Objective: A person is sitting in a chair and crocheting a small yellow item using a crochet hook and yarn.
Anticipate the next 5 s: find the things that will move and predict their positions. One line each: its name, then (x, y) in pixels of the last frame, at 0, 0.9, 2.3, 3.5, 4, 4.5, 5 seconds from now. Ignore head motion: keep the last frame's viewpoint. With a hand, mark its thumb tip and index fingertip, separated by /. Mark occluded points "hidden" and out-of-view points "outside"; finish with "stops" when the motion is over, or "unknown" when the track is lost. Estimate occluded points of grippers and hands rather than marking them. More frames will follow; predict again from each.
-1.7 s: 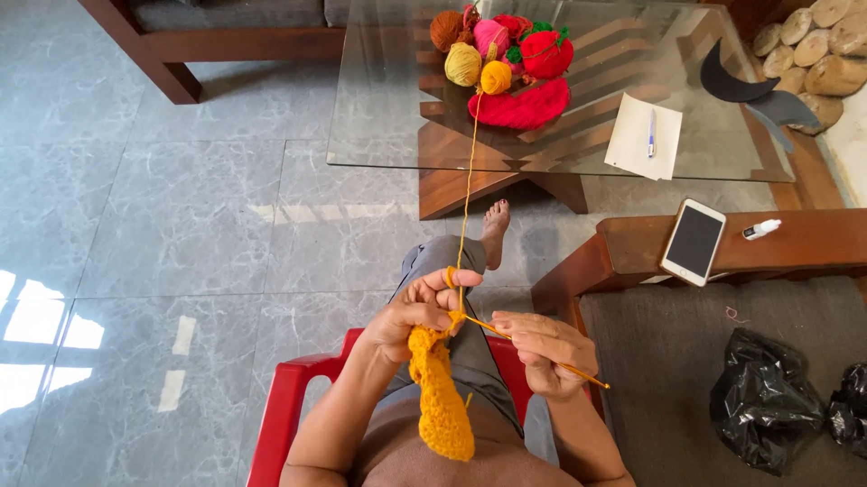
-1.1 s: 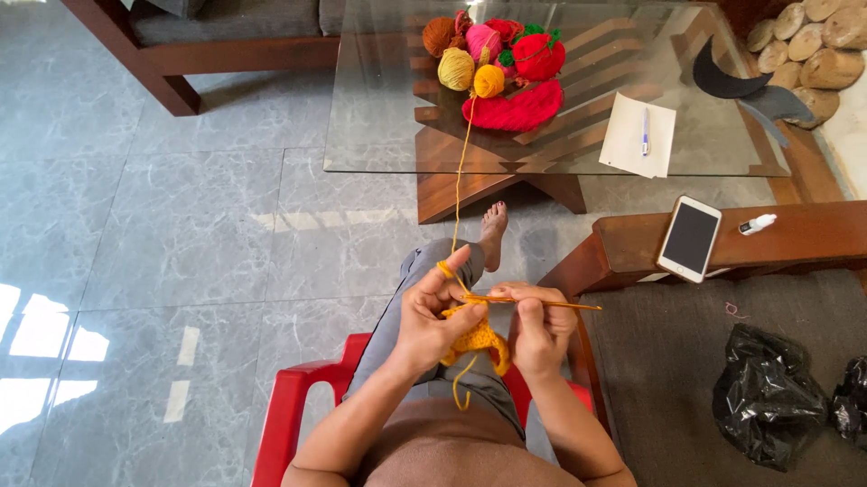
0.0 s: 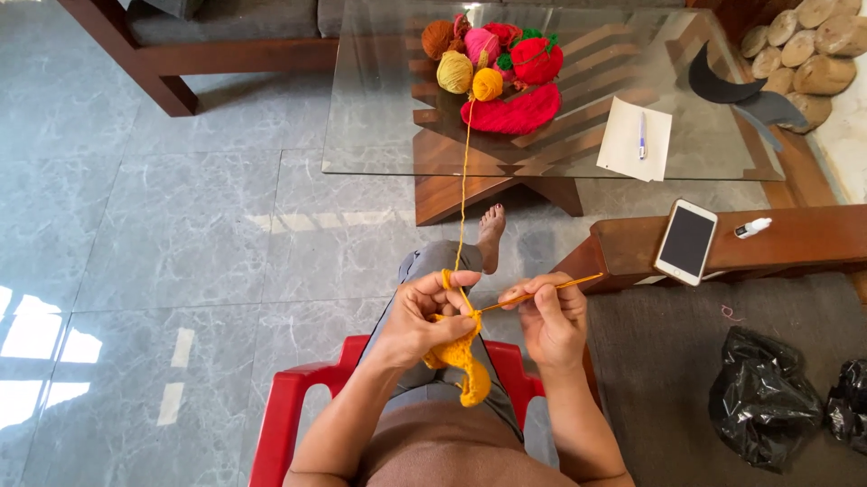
orange crochet hook: (539, 294) (549, 304) (547, 311) (549, 311) (551, 312) (552, 316) (525, 323)
yellow crochet piece: (461, 358) (460, 337) (458, 349) (462, 348) (463, 349) (463, 348) (472, 337)
left hand: (478, 330)/(475, 279) (472, 311)/(449, 248) (474, 315)/(465, 298) (474, 312)/(468, 297) (475, 312)/(470, 297) (477, 313)/(471, 297) (483, 314)/(454, 248)
right hand: (546, 288)/(530, 293) (546, 301)/(531, 301) (541, 311)/(528, 308) (542, 311)/(527, 308) (544, 312)/(530, 308) (544, 313)/(530, 308) (514, 323)/(502, 310)

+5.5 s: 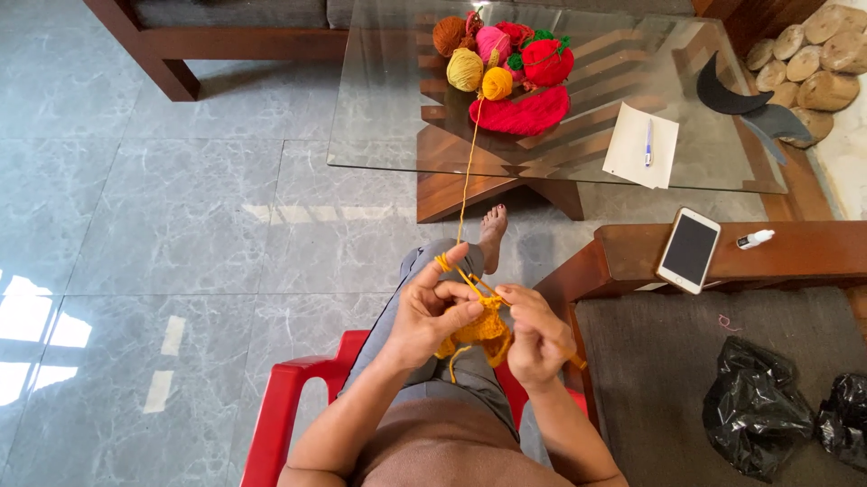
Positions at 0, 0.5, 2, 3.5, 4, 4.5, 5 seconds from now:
orange crochet hook: (522, 315) (537, 297) (553, 325) (511, 311) (543, 302) (539, 308) (538, 312)
yellow crochet piece: (482, 330) (482, 317) (483, 314) (476, 305) (491, 325) (460, 351) (458, 347)
left hand: (487, 312)/(461, 242) (485, 316)/(438, 235) (479, 303)/(464, 263) (486, 323)/(442, 255) (489, 324)/(455, 249) (467, 329)/(459, 263) (459, 325)/(461, 267)
right hand: (519, 317)/(507, 308) (544, 294)/(526, 293) (549, 322)/(532, 318) (500, 309)/(501, 301) (546, 301)/(529, 301) (546, 305)/(532, 306) (546, 310)/(533, 310)

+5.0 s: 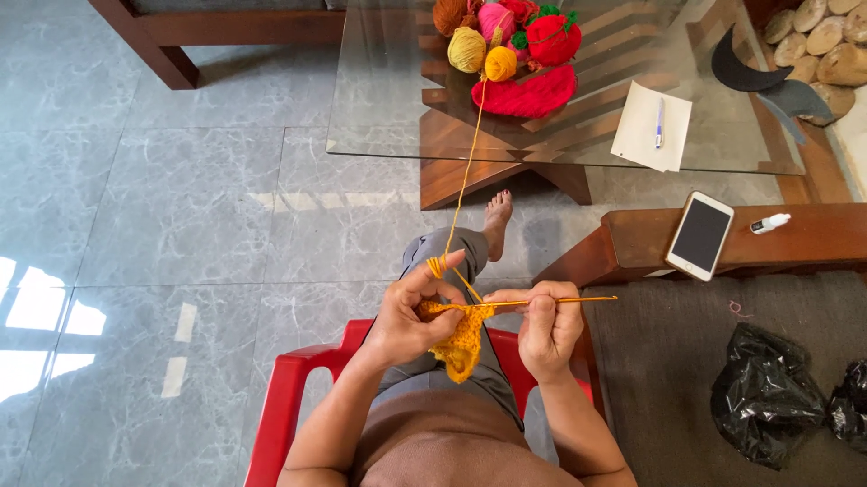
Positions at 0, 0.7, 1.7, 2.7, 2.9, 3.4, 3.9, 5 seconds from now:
orange crochet hook: (542, 302) (543, 308) (511, 327) (521, 303) (528, 303) (485, 297) (544, 331) (527, 334)
yellow crochet piece: (459, 338) (457, 348) (462, 351) (484, 331) (485, 330) (471, 335) (465, 352) (471, 346)
left hand: (461, 316)/(462, 256) (470, 323)/(468, 259) (477, 311)/(468, 260) (493, 308)/(464, 240) (493, 305)/(434, 225) (488, 315)/(422, 229) (480, 327)/(451, 230) (478, 310)/(444, 238)
right hand: (550, 300)/(536, 300) (547, 308)/(533, 307) (494, 330)/(489, 313) (520, 304)/(505, 297) (522, 300)/(509, 293) (485, 315)/(480, 309) (533, 329)/(515, 326) (485, 318)/(480, 303)

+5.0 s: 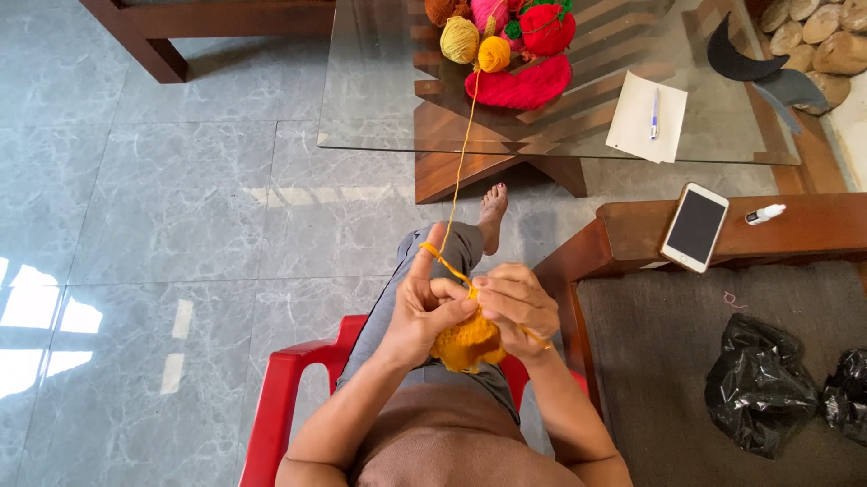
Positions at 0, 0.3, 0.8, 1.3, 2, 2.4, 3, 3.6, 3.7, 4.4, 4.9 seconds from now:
orange crochet hook: (523, 329) (524, 326) (531, 337) (514, 293) (531, 274) (529, 273) (506, 288) (523, 288) (525, 288) (493, 314) (553, 312)
yellow crochet piece: (467, 341) (457, 349) (431, 368) (475, 328) (480, 313) (475, 305) (479, 315) (451, 339) (450, 343) (460, 340) (459, 336)
left hand: (474, 304)/(439, 232) (459, 308)/(446, 233) (437, 320)/(464, 252) (480, 301)/(434, 224) (439, 290)/(442, 302) (468, 301)/(436, 236) (469, 309)/(440, 237) (464, 318)/(465, 264) (461, 320)/(465, 267) (476, 296)/(461, 244) (467, 305)/(463, 278)
right hand: (481, 312)/(476, 298) (509, 331)/(498, 312) (525, 341)/(507, 326) (513, 292)/(497, 287) (542, 265)/(528, 271) (532, 267)/(517, 272) (495, 287)/(485, 282) (537, 285)/(520, 288) (539, 285)/(520, 289) (473, 307)/(478, 295) (550, 303)/(528, 301)

